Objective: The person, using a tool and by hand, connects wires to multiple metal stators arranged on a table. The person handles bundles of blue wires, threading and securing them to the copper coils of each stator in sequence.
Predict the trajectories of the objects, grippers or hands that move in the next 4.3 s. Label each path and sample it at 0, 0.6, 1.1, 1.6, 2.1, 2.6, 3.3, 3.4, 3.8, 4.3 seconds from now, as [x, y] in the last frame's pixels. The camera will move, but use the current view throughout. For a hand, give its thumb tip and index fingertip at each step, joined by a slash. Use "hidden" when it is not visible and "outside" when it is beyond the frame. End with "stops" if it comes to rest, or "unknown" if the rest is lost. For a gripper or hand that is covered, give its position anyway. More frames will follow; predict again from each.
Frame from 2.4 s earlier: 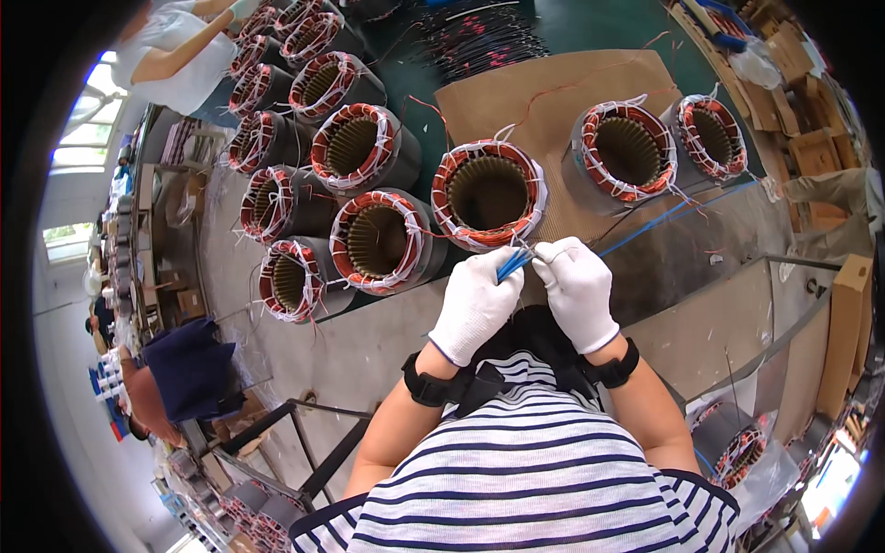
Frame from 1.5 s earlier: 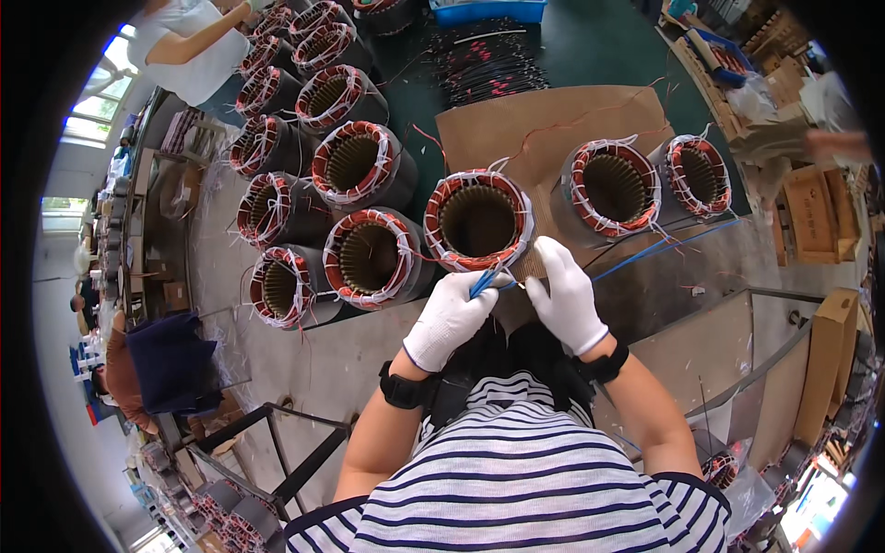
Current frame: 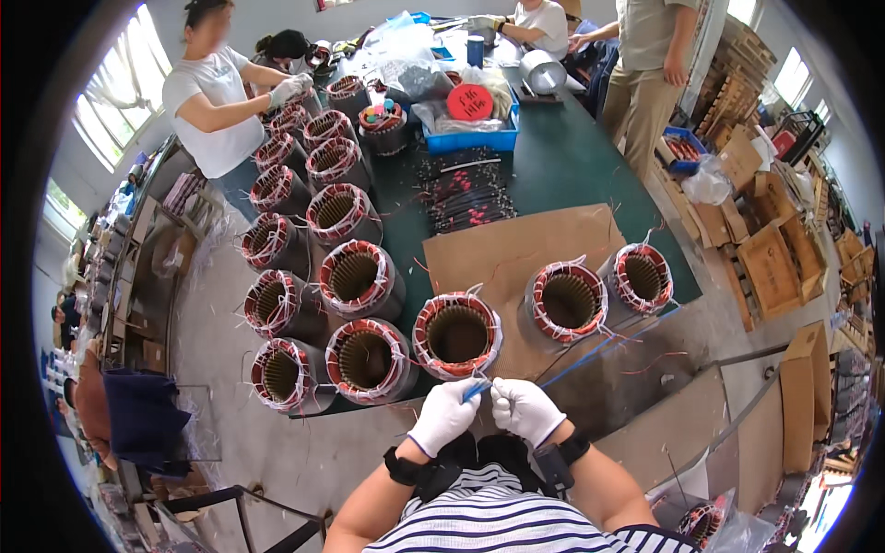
bundle of blue wires: [474, 391] [478, 389] [471, 423] [436, 421] [351, 469] [420, 490] [347, 452] [349, 439] [343, 420] [345, 415]
single blue wire: hidden hidden [484, 405] [466, 403] [457, 415] stops
left hand: [477, 395]/[484, 385] [480, 393]/[486, 378] [468, 430]/[473, 428] [437, 418]/[440, 402] [361, 461]/[365, 453] [430, 499]/[434, 503] [349, 453]/[356, 452] [351, 441]/[358, 442] [350, 417]/[359, 413] [354, 414]/[361, 405]
right hand: [497, 384]/[497, 396] [501, 390]/[498, 393] [502, 373]/[506, 382] [515, 383]/[506, 384] [500, 428]/[499, 405] [421, 493]/[415, 493] [351, 390]/[353, 382] [341, 384]/[343, 377] [364, 424]/[359, 413] [364, 410]/[356, 396]

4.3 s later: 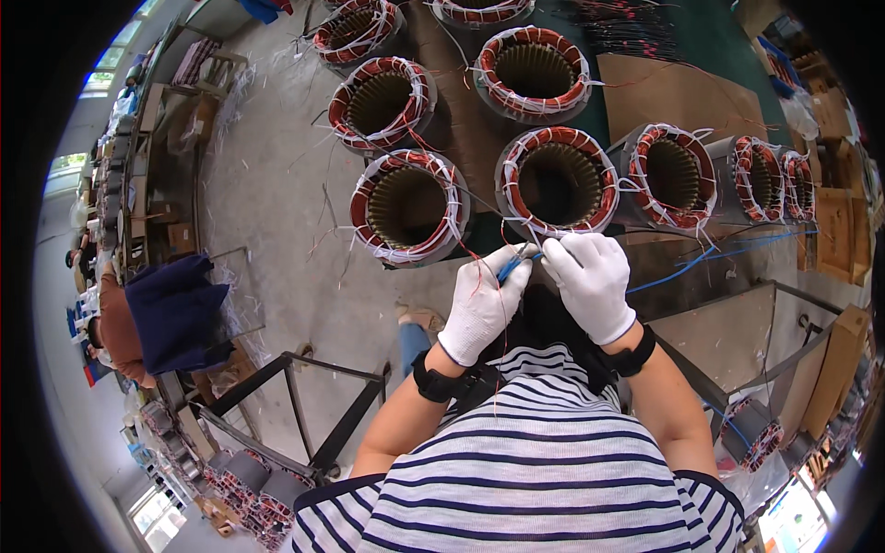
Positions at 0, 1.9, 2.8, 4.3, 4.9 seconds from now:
bundle of blue wires: [509, 267] [516, 249] [433, 308] [351, 258] [357, 246]
single blue wire: hidden [535, 250] [495, 274] stops
left hand: [527, 266]/[532, 253] [523, 255]/[529, 253] [434, 324]/[441, 320] [354, 257]/[371, 244] [357, 250]/[374, 247]
right hand: [548, 262]/[547, 241] [561, 256]/[561, 255] [459, 317]/[452, 313] [376, 258]/[377, 267] [373, 276]/[372, 278]

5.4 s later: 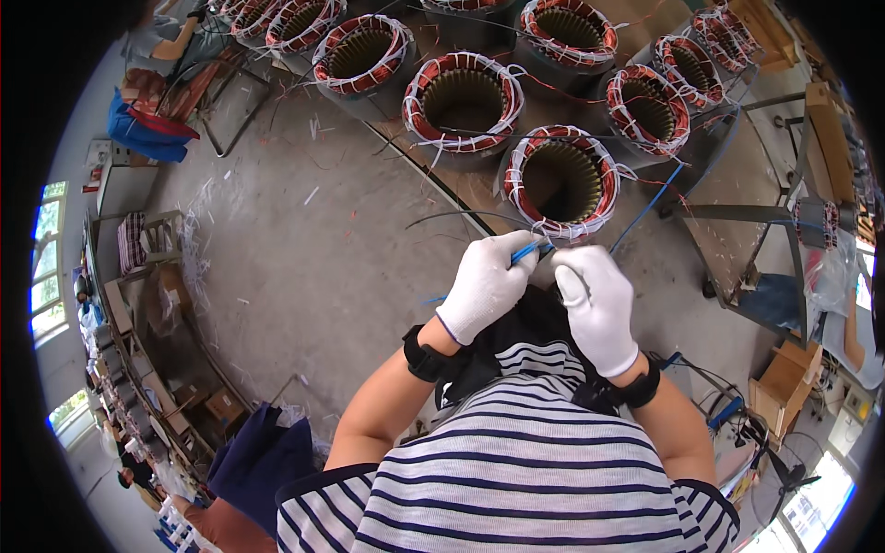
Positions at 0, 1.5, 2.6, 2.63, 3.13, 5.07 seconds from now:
bundle of blue wires: [523, 253] [538, 350] [419, 193] [418, 191] [423, 188] [426, 182]
left hand: [530, 254]/[539, 244] [539, 356]/[546, 343] [431, 191]/[448, 192] [430, 191]/[447, 192] [434, 190]/[459, 186] [426, 182]/[453, 177]
right hand: [559, 270]/[565, 252] [546, 355]/[539, 345] [431, 247]/[430, 240] [427, 246]/[427, 237] [458, 198]/[493, 163] [454, 191]/[448, 201]

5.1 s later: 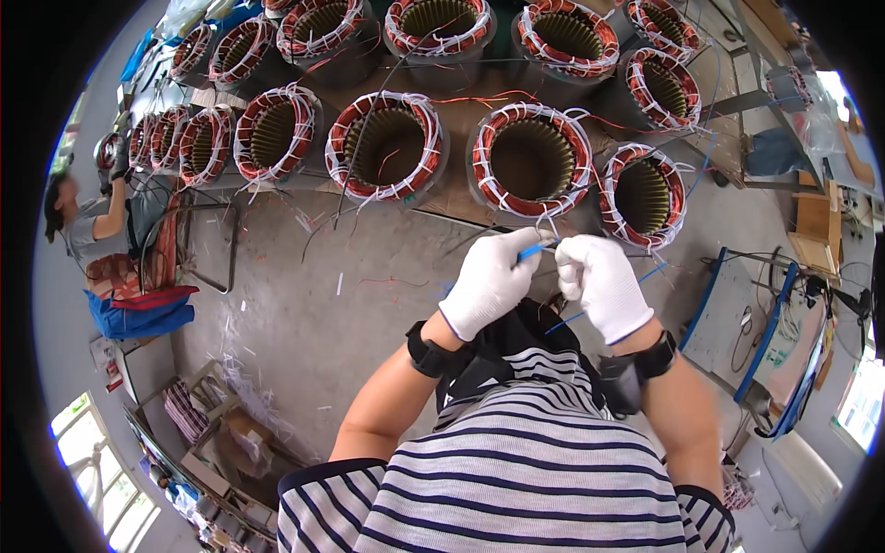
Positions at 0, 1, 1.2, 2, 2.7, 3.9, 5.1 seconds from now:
bundle of blue wires: [528, 252] [508, 279] [526, 313] [469, 270] [543, 47] [554, 80] [559, 77]
single blue wire: hidden [526, 251] [506, 259] stops
left hand: [530, 253]/[547, 235] [509, 266]/[517, 248] [529, 316]/[530, 300] [468, 302]/[470, 292] [550, 62]/[544, 82] [552, 85]/[559, 87] [555, 81]/[568, 88]
right hand: [563, 251]/[561, 262] [592, 283]/[596, 253] [581, 330]/[580, 299] [631, 227]/[629, 228] [594, 81]/[585, 83] [577, 98]/[585, 94] [582, 96]/[582, 94]

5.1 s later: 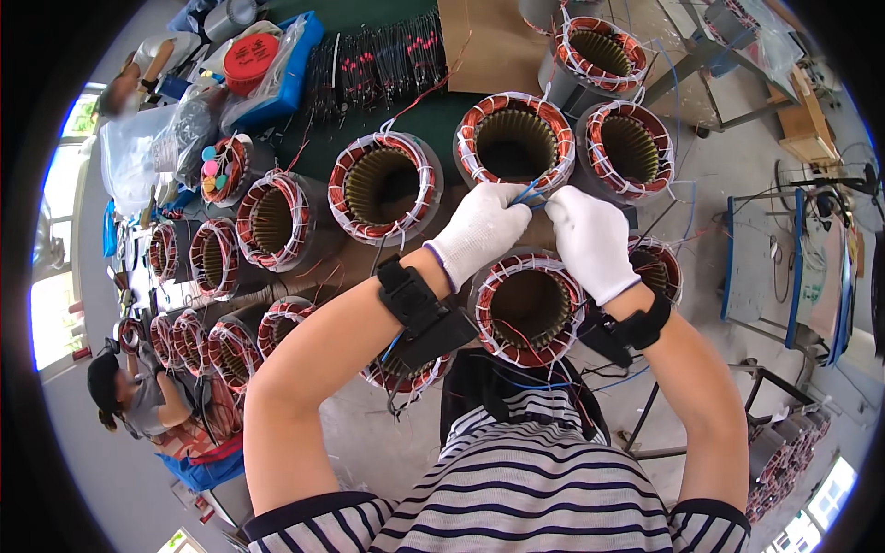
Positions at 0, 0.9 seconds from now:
right hand: [551, 213]/[550, 209] [589, 205]/[588, 186]

